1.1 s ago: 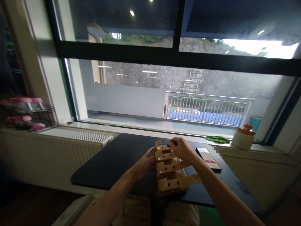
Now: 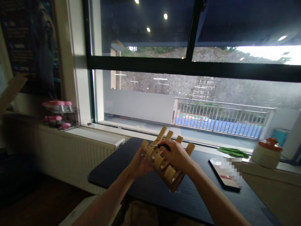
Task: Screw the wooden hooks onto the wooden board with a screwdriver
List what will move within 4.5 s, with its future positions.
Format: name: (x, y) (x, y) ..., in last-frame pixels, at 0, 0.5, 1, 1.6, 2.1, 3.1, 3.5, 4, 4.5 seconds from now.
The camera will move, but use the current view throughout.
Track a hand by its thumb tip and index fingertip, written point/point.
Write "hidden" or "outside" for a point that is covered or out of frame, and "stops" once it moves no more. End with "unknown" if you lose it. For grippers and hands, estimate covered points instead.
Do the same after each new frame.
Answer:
wooden board with hooks: (166, 162) (167, 148) (162, 148) (165, 153) (166, 153) (164, 151) (164, 151) (166, 154) (165, 154)
black-handled screwdriver: (163, 146) (168, 140) (163, 152) (162, 164) (165, 169) (159, 164) (161, 165) (169, 168) (167, 170)
left hand: (148, 148)/(159, 150) (155, 151)/(160, 147) (154, 159)/(156, 151) (155, 164)/(156, 158) (156, 166)/(156, 161) (155, 162)/(157, 158) (156, 162)/(158, 158) (158, 166)/(157, 159) (157, 165)/(155, 158)
right hand: (164, 148)/(159, 145) (167, 141)/(164, 141) (163, 154)/(162, 150) (163, 166)/(162, 161) (166, 172)/(165, 168) (160, 166)/(161, 166) (161, 167)/(162, 165) (171, 172)/(170, 168) (169, 174)/(167, 169)

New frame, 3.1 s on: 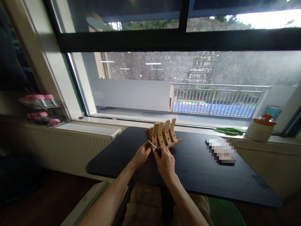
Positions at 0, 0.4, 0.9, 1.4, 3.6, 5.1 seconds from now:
black-handled screwdriver: (157, 149) (158, 150) (167, 152) (165, 154) stops
right hand: (158, 151)/(158, 150) (159, 152)/(159, 150) (169, 155)/(168, 152) (167, 157)/(164, 153) (166, 159)/(162, 151) (166, 160)/(163, 152)

